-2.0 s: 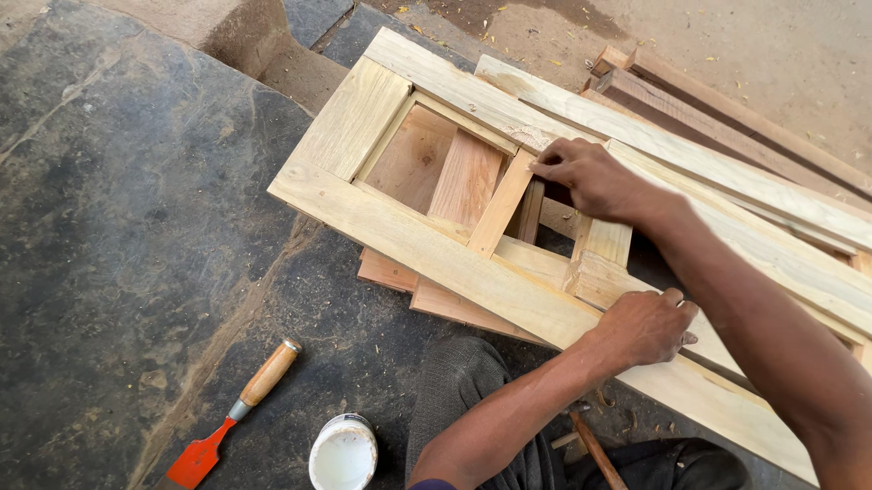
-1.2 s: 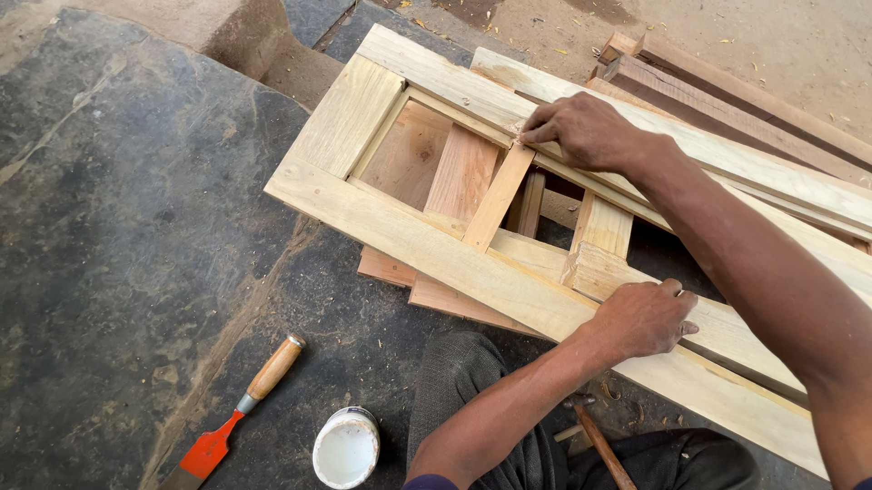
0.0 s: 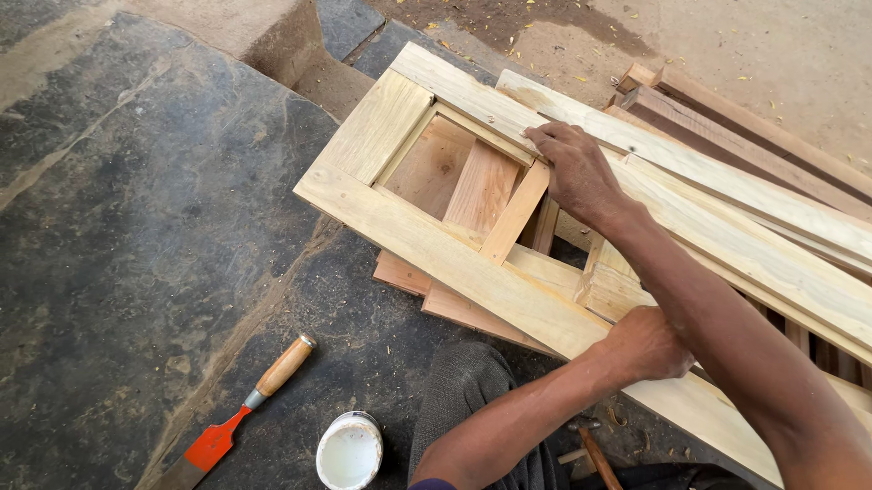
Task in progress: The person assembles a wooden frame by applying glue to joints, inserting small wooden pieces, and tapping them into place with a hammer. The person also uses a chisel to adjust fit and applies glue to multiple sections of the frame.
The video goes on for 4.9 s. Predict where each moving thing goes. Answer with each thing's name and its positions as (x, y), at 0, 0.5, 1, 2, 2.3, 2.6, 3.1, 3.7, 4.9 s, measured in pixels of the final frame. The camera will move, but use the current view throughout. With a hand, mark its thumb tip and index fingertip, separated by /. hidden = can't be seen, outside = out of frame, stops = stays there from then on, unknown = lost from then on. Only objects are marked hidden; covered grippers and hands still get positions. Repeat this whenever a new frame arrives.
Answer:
pale wooden frame with two crossbars: (674, 299) (689, 303) (668, 300) (642, 306) (646, 307) (648, 306) (658, 310) (660, 311) (688, 335)
flat metal putty scraper: (541, 144) (824, 300) outside outside outside outside outside outside (757, 298)
left hand: (685, 342)/(677, 345) (688, 346)/(669, 327) (673, 311)/(655, 304) (616, 297)/(597, 289) (622, 300)/(602, 291) (621, 303)/(605, 294) (634, 306)/(615, 297) (635, 307)/(618, 299) (674, 343)/(653, 339)
right hand: (556, 149)/(527, 128) (821, 307)/(829, 283) outside outside outside outside outside outside (753, 317)/(751, 284)

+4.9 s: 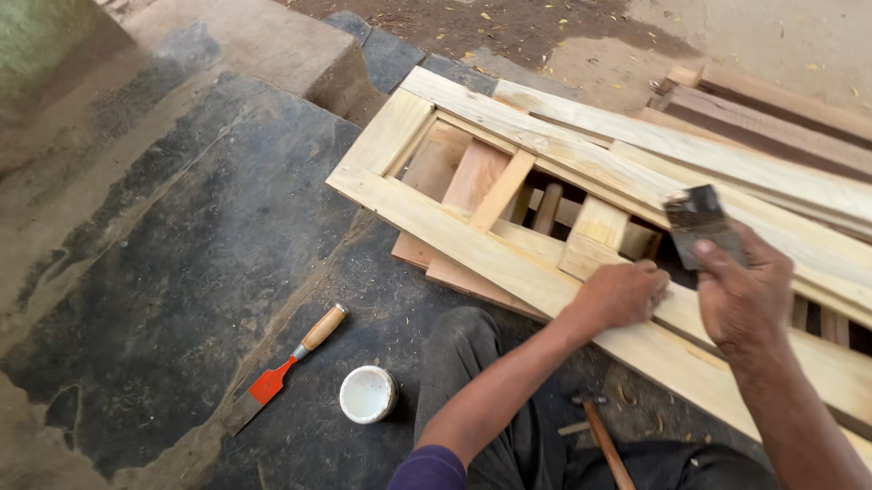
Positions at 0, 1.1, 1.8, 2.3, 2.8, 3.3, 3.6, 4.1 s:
pale wooden frame with two crossbars: (681, 286) (646, 254) (634, 250) (631, 248) (649, 250) (634, 245) (630, 247) (644, 247)
flat metal putty scraper: (703, 227) (435, 106) (434, 104) (442, 100) (428, 107) (430, 102) (449, 110) (445, 105)
left hand: (665, 294)/(648, 293) (716, 316)/(713, 293) (706, 312)/(700, 280) (687, 310)/(690, 271) (715, 317)/(710, 276) (706, 307)/(700, 264) (697, 302)/(694, 263) (708, 303)/(710, 262)
right hand: (699, 245)/(699, 216) (453, 119)/(432, 106) (449, 115)/(435, 107) (462, 103)/(439, 101) (458, 118)/(428, 105) (447, 104)/(434, 112) (465, 108)/(451, 118) (465, 113)/(439, 100)

